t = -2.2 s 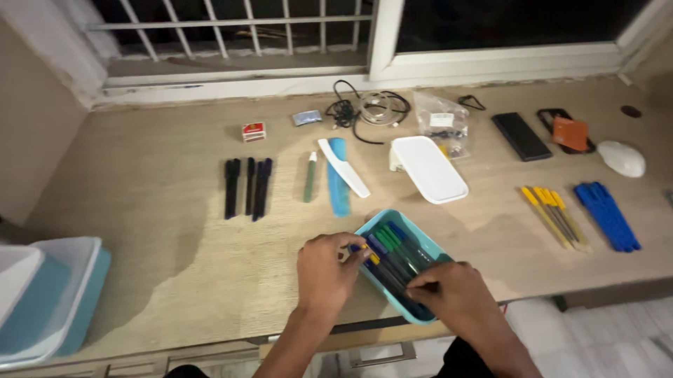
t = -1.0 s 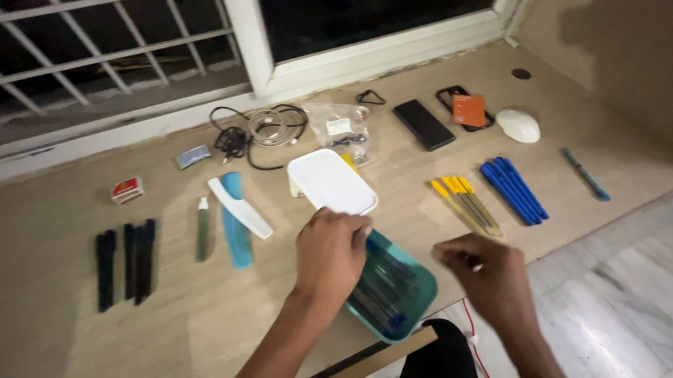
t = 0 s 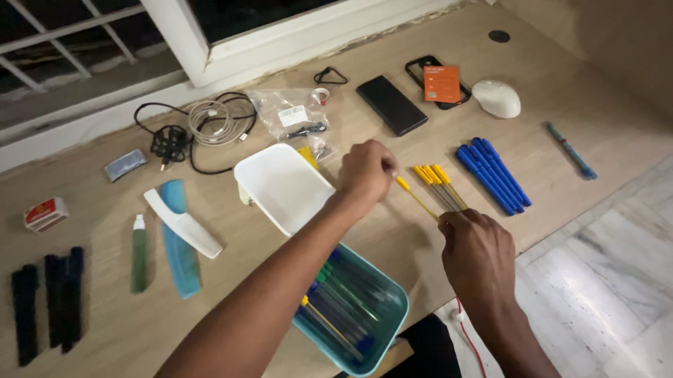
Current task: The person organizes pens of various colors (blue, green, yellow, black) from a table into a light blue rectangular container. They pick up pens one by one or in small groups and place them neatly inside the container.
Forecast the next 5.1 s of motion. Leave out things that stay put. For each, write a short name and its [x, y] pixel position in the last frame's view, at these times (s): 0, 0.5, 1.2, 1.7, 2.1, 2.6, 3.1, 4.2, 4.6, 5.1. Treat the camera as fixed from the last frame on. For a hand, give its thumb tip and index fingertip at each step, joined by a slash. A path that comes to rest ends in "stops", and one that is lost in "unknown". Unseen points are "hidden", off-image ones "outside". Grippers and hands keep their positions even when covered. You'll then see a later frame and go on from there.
yellow-capped pen: [420, 201] [335, 263] [316, 311] [315, 311] [322, 313] [326, 323] stops
yellow-capped pen: [439, 193] [439, 193] [439, 193] [439, 193] [439, 193] [439, 193] [441, 199] [317, 293] [319, 307] [326, 307]
left hand: [393, 169]/[395, 170] [304, 218]/[302, 208] [285, 275]/[282, 267] [290, 285]/[290, 274] [301, 277]/[299, 269] [373, 186]/[375, 184] [407, 172]/[416, 167] [283, 258]/[280, 247] [291, 267]/[288, 260] [298, 266]/[293, 262]
right hand: [447, 227]/[445, 224] [375, 300]/[366, 287] [359, 325]/[352, 318] [357, 321]/[334, 307] [355, 318]/[343, 307] [449, 238]/[448, 228] [470, 229]/[468, 222] [362, 319]/[357, 302] [356, 329]/[356, 329] [362, 325]/[355, 319]

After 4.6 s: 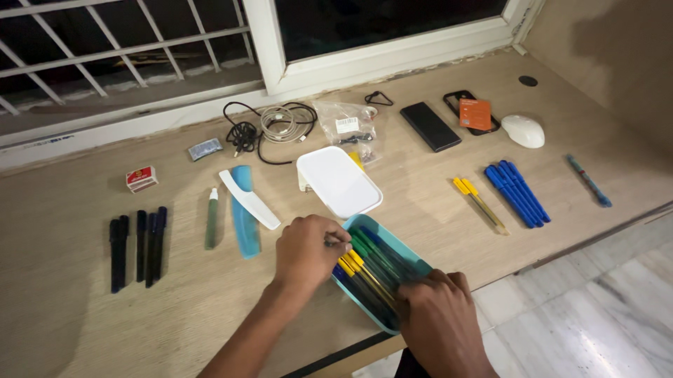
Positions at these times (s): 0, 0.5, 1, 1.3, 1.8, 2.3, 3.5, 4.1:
yellow-capped pen: [374, 277] [381, 277] [387, 286] stops
yellow-capped pen: [478, 205] [478, 205] [478, 205] [482, 204] [484, 209] [441, 212] [381, 281] [392, 278]
left hand: [350, 244]/[347, 239] [357, 243]/[353, 240] [425, 198]/[428, 194] [448, 185]/[458, 178] [459, 184]/[462, 184] [411, 181]/[410, 173] [362, 251]/[355, 242] [442, 180]/[439, 179]
right hand: [403, 303]/[402, 303] [408, 300]/[402, 295] [504, 235]/[504, 225] [509, 233]/[510, 228] [512, 236]/[508, 232] [473, 247]/[470, 247] [418, 300]/[404, 286] [506, 231]/[508, 216]

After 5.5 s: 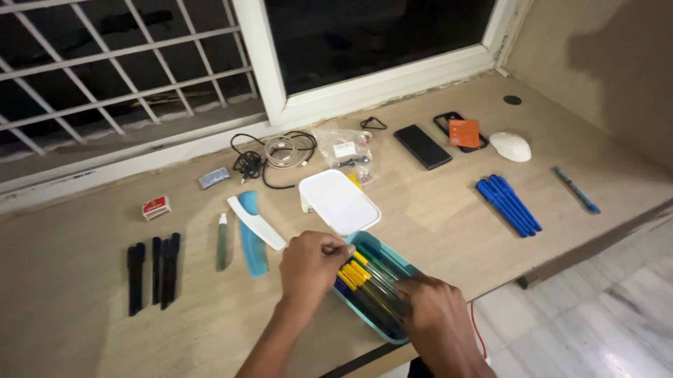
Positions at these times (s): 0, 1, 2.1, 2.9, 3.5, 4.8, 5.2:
blue pen: [501, 209] [501, 209] [504, 213] [494, 221] [407, 249] [389, 270] [391, 270]
left hand: [353, 249]/[345, 246] [371, 232]/[364, 232] [470, 198]/[478, 184] [471, 196]/[470, 193] [370, 226]/[370, 224] [365, 244]/[363, 248] [366, 243]/[362, 248]
right hand: [412, 306]/[396, 284] [435, 277]/[424, 268] [536, 244]/[532, 244] [526, 251]/[518, 241] [448, 274]/[446, 267] [429, 300]/[425, 300] [431, 300]/[424, 301]

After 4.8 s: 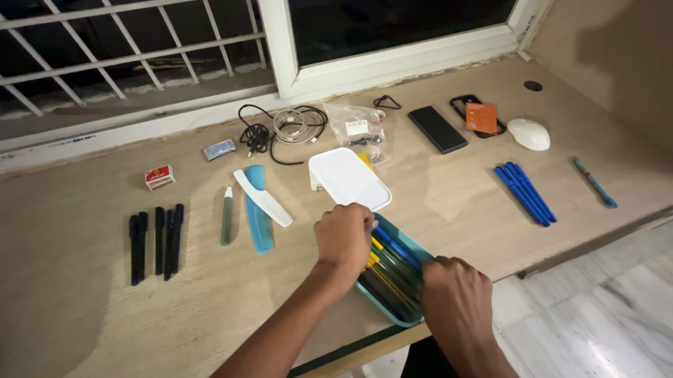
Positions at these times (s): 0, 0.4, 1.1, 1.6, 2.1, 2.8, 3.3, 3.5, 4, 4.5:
blue pen: [397, 248] [400, 247] [404, 250] [412, 251] stops
blue pen: [518, 195] [518, 195] [518, 195] [518, 195] [518, 195] [518, 197] [516, 197] [503, 195] [419, 232] [402, 253]
left hand: [374, 220]/[372, 224] [376, 219]/[371, 224] [374, 214]/[375, 218] [414, 194]/[415, 197] [456, 189]/[455, 185] [489, 180]/[495, 169] [487, 169]/[494, 166] [472, 164]/[473, 161] [386, 212]/[384, 208] [369, 229]/[371, 224]
right hand: [436, 279]/[432, 279] [438, 279]/[431, 279] [437, 271]/[429, 264] [477, 247]/[476, 246] [535, 228]/[537, 218] [548, 225]/[545, 222] [551, 225]/[547, 226] [538, 226]/[536, 220] [455, 255]/[454, 245] [438, 279]/[432, 269]

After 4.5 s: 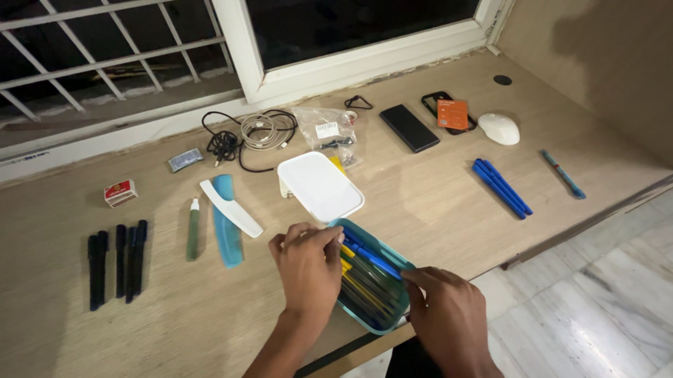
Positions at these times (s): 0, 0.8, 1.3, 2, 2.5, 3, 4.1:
blue pen: [373, 260] [372, 263] [370, 263] [367, 261] [367, 261] [362, 252] [366, 258]
left hand: [339, 238]/[341, 232] [343, 241]/[343, 235] [343, 243]/[344, 238] [347, 247]/[342, 238] [343, 245]/[340, 234] [341, 264]/[342, 246] [343, 248]/[346, 234]
right hand: [411, 285]/[405, 275] [409, 287]/[399, 277] [404, 286]/[392, 276] [401, 284]/[386, 280] [395, 282]/[385, 274] [366, 294]/[359, 274] [390, 294]/[373, 284]

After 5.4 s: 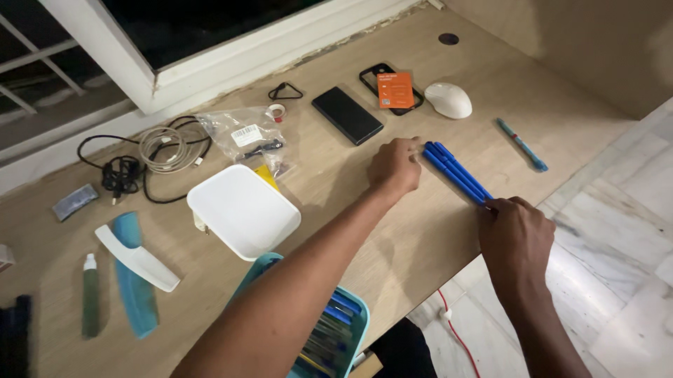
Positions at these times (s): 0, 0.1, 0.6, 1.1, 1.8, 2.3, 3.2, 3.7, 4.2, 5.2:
blue pen: [453, 177] [454, 177] [443, 187] [303, 273] [287, 303] [291, 300] [292, 299] [317, 315] stops
blue pen: [457, 172] [457, 172] [457, 172] [457, 172] [457, 172] [457, 172] [457, 172] [457, 172] [457, 172] [418, 194]
left hand: [412, 161]/[418, 144] [417, 157]/[422, 145] [409, 159]/[410, 155] [261, 243]/[260, 234] [258, 277]/[251, 267] [267, 279]/[255, 270] [251, 267]/[250, 260] [376, 183]/[375, 182] [417, 158]/[417, 133] [396, 171]/[392, 163]
right hand: [488, 207]/[485, 205] [487, 207]/[486, 206] [485, 210]/[480, 206] [354, 296]/[351, 277] [335, 326]/[334, 320] [326, 318]/[326, 315] [330, 307]/[331, 305] [463, 214]/[468, 203] [488, 207]/[481, 199] [457, 222]/[448, 205]

